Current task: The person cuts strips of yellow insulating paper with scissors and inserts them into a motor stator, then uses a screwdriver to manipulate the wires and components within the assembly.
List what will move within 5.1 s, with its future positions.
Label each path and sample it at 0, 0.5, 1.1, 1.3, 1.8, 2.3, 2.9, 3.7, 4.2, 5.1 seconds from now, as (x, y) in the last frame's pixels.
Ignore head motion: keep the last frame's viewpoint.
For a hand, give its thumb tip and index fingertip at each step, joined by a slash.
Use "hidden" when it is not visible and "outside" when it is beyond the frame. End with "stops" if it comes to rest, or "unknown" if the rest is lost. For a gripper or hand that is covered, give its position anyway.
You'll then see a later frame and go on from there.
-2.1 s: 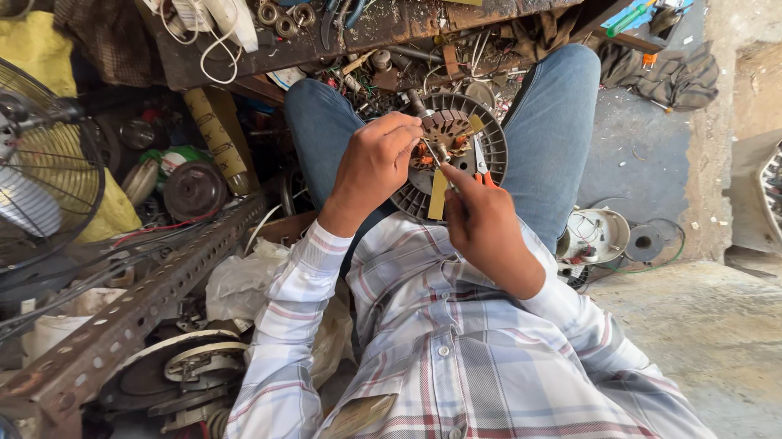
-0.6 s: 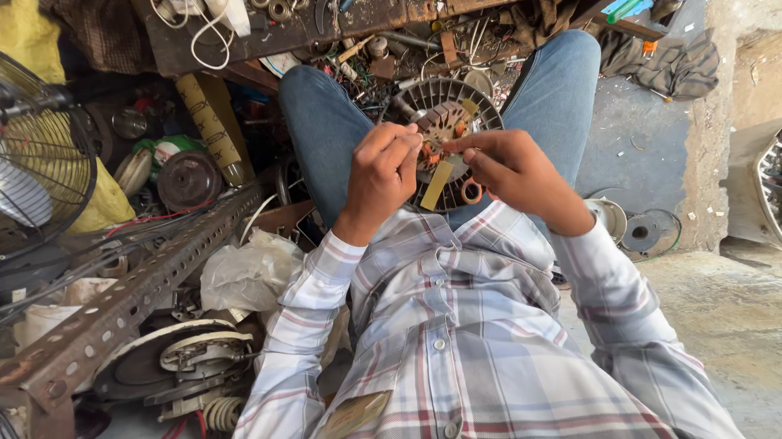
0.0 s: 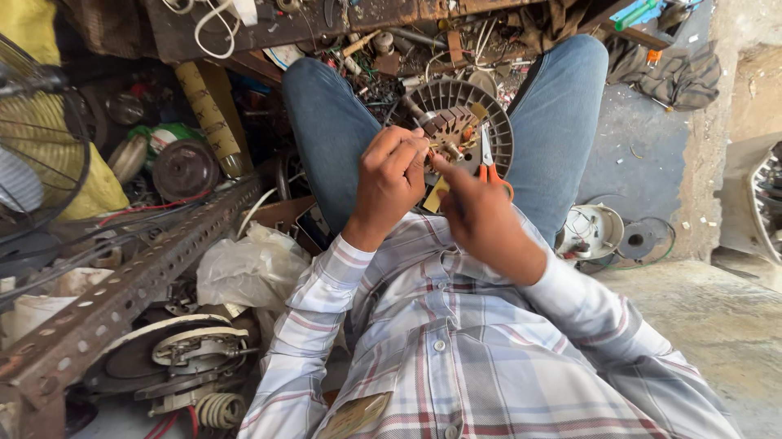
blue-handled screwdriver: (433, 156) (436, 165) (441, 176) (442, 169) (444, 170) (440, 174) (434, 171) (433, 161) (428, 174) (427, 163)
left hand: (424, 148)/(425, 143) (420, 149)/(419, 148) (422, 157)/(422, 152) (419, 155)/(418, 152) (418, 156)/(417, 153) (417, 156)/(415, 156) (415, 161)/(411, 162) (411, 155)/(408, 156) (411, 161)/(407, 164) (412, 164)/(408, 167)
right hand: (450, 188)/(440, 160) (445, 180)/(452, 198) (435, 207)/(440, 216) (440, 198)/(450, 210) (444, 193)/(445, 196) (444, 198)/(445, 195) (429, 197)/(433, 199) (438, 184)/(452, 206) (432, 192)/(446, 213) (435, 185)/(451, 205)

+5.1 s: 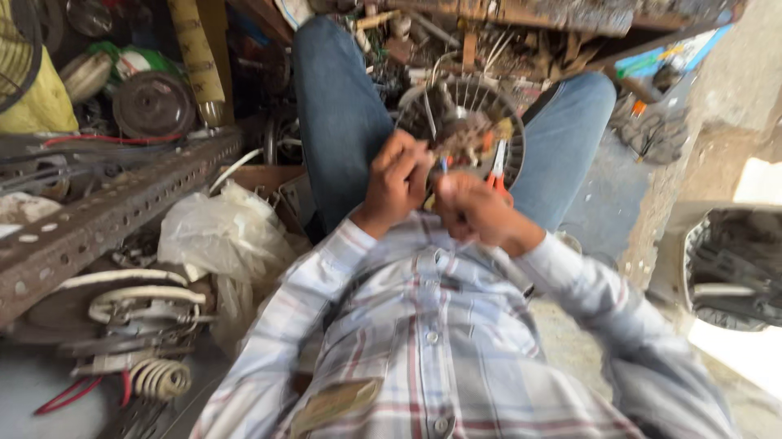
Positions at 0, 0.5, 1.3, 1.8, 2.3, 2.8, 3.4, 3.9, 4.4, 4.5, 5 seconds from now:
blue-handled screwdriver: (444, 165) (599, 179) (580, 66) hidden hidden hidden hidden hidden hidden hidden hidden
motor stator with shaft: (466, 137) (450, 139) (455, 135) (436, 112) (442, 98) (445, 101) (432, 102) (437, 108) stops
left hand: (428, 162)/(425, 164) (441, 171)/(412, 124) (443, 150)/(436, 89) (448, 136)/(439, 89) (445, 133)/(445, 100) (447, 129)/(446, 98) (455, 129)/(414, 58) (452, 132)/(416, 62) (452, 132)/(419, 66) (452, 132)/(419, 68) (452, 133)/(419, 74)
right hand: (448, 188)/(458, 212) (579, 220)/(578, 235) (546, 107)/(532, 97) (552, 22)/(540, 32) (545, 9)/(549, 4) (454, 119)/(461, 95) (456, 111)/(453, 86) (457, 117)/(452, 97) (451, 123)/(449, 99) stops

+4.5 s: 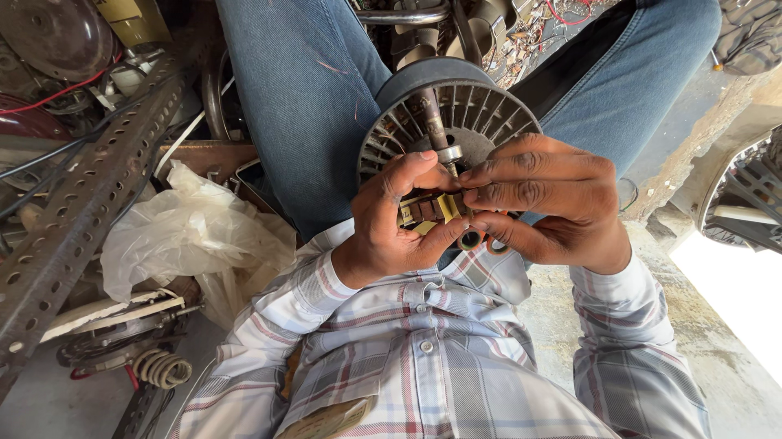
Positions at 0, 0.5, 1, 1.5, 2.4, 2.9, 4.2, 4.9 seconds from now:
motor stator with shaft: (452, 205) (451, 205) (449, 205) (450, 207) (441, 208) (437, 209) (439, 215) (431, 228)
small folded yellow paper piece: (447, 207) (447, 206) (446, 205) (449, 207) (444, 207) (440, 209) (443, 218) (434, 224)
left hand: (471, 216)/(432, 155) (471, 216)/(431, 158) (468, 213)/(433, 163) (470, 216)/(435, 163) (467, 213)/(436, 164) (465, 227)/(432, 173) (462, 224)/(450, 200) (439, 256)/(444, 225)
right hand: (472, 227)/(473, 198) (471, 231)/(475, 195) (469, 228)/(477, 193) (471, 232)/(476, 196) (468, 218)/(460, 205) (442, 226)/(457, 202) (440, 218)/(454, 204) (450, 221)/(460, 215)

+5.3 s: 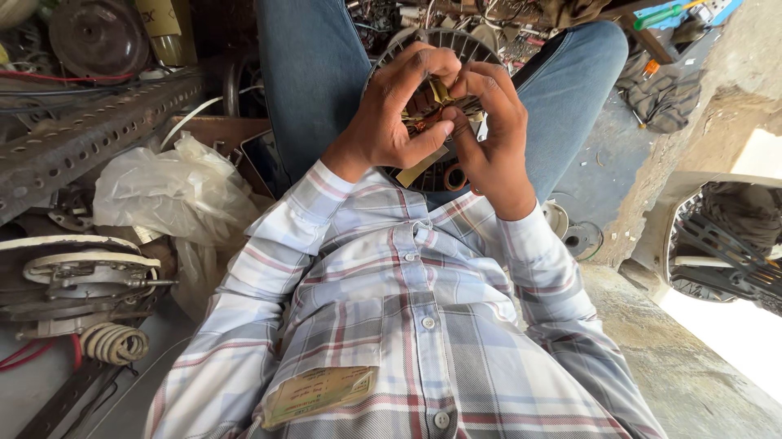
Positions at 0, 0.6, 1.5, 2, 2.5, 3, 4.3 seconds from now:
motor stator with shaft: (440, 100) (449, 94) (453, 93) (454, 93) (458, 92) (454, 96) (448, 93)
small folded yellow paper piece: (439, 90) (453, 87) (456, 91) (459, 90) (460, 87) hidden hidden
left hand: (449, 126)/(452, 66) (451, 111)/(444, 103) (452, 72)/(457, 8) (451, 74)/(456, 53) (453, 72)/(447, 65) (450, 72)/(437, 75) (447, 70)/(456, 50)
right hand: (449, 114)/(457, 92) (453, 109)/(465, 92) (457, 103)/(461, 82) (461, 101)/(461, 79) (458, 91)/(461, 84) (461, 91)/(468, 68) (432, 99)/(451, 86)

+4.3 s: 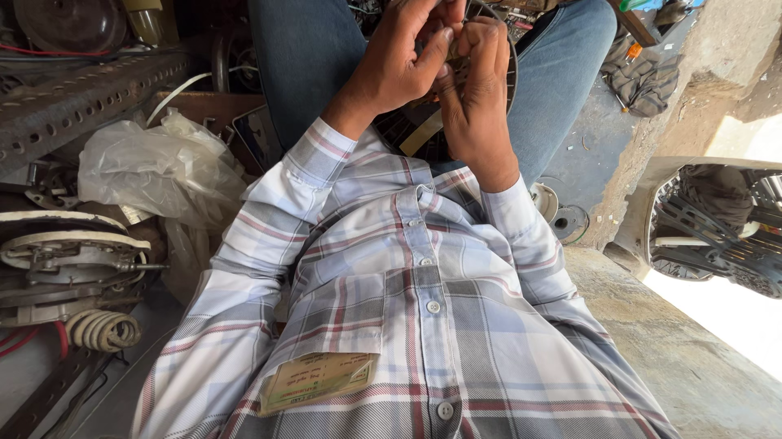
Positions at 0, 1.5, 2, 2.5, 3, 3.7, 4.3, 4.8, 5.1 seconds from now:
motor stator with shaft: (452, 55) (449, 80) (463, 74) (455, 84) (457, 90) (470, 94) stops
long yellow paper strip: (422, 133) (422, 133) (422, 133) (422, 133) (422, 133) (422, 133) (422, 133) (447, 159) (462, 174)
left hand: (451, 32)/(462, 9) (437, 74)/(437, 62) (448, 55)/(453, 45) (455, 103)/(432, 52) (451, 114)/(424, 82) (380, 93)/(342, 40) (372, 96)/(359, 94) (422, 168)/(409, 167) (450, 193)/(434, 186)
right hand: (436, 62)/(456, 47) (435, 98)/(454, 59) (446, 109)/(489, 69) (520, 89)/(520, 58) (515, 97)/(515, 61) outside outside (592, 95)/(595, 91) (477, 210)/(508, 163)

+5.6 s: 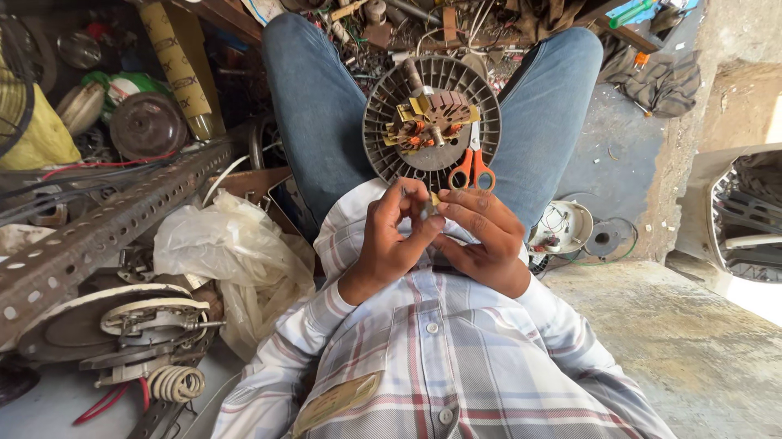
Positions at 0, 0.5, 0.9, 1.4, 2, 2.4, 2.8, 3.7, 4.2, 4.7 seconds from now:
long yellow paper strip: (434, 201) (439, 206) (441, 206) (441, 207) (440, 203) (443, 204) (446, 209) (441, 217) (438, 230) (439, 235)
left hand: (442, 218)/(427, 201) (448, 217)/(440, 196) (450, 215)/(436, 203) (449, 214)/(438, 207) (440, 211)/(437, 205) (449, 214)/(442, 208) (448, 223)/(440, 209) (449, 225)/(443, 216) (440, 248)/(441, 228) (442, 247)/(443, 233)
right hand: (431, 230)/(444, 203) (457, 216)/(461, 198) (458, 214)/(457, 200) (457, 213)/(456, 202) (470, 206)/(455, 200) (454, 209)/(450, 207) (462, 207)/(463, 206) (454, 216)/(454, 212) (449, 229)/(454, 226) (449, 232)/(454, 228)

